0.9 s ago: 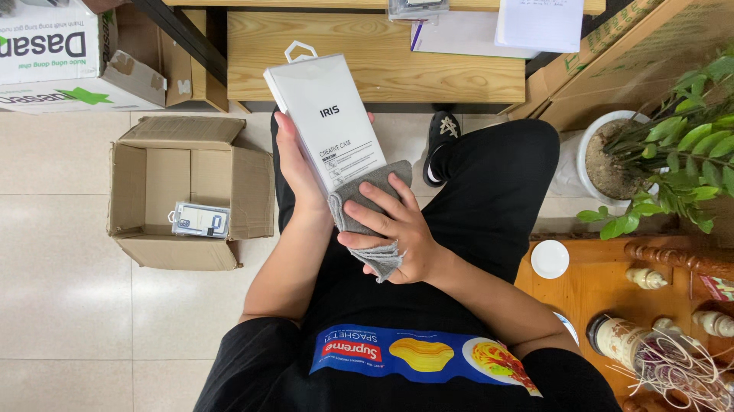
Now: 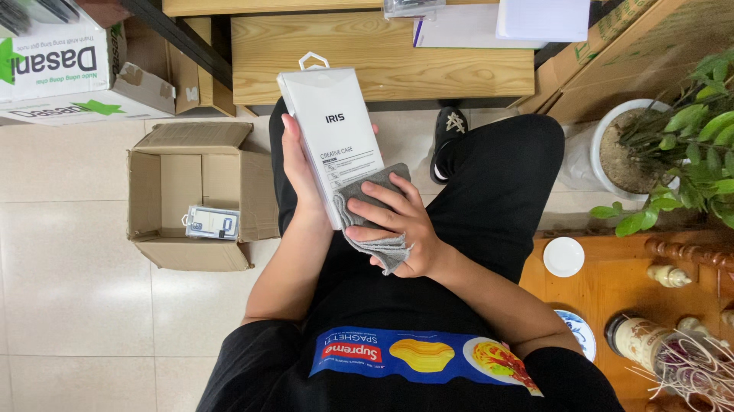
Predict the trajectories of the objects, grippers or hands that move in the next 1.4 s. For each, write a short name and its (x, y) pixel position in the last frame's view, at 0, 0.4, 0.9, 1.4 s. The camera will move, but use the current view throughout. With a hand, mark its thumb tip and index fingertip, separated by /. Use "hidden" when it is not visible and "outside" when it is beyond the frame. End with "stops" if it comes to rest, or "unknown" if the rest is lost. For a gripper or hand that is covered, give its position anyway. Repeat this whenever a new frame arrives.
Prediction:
white IRIS phone case box: (335, 147) (345, 147) (301, 142) (333, 185)
gray cleaning cloth: (374, 215) (389, 212) (416, 199) (416, 204)
left hand: (274, 112)/(344, 116) (294, 120)/(366, 108) (242, 145)/(292, 95) (307, 272)/(298, 144)
right hand: (373, 273)/(345, 242) (388, 267)/(360, 233) (436, 181)/(410, 175) (424, 206)/(408, 164)

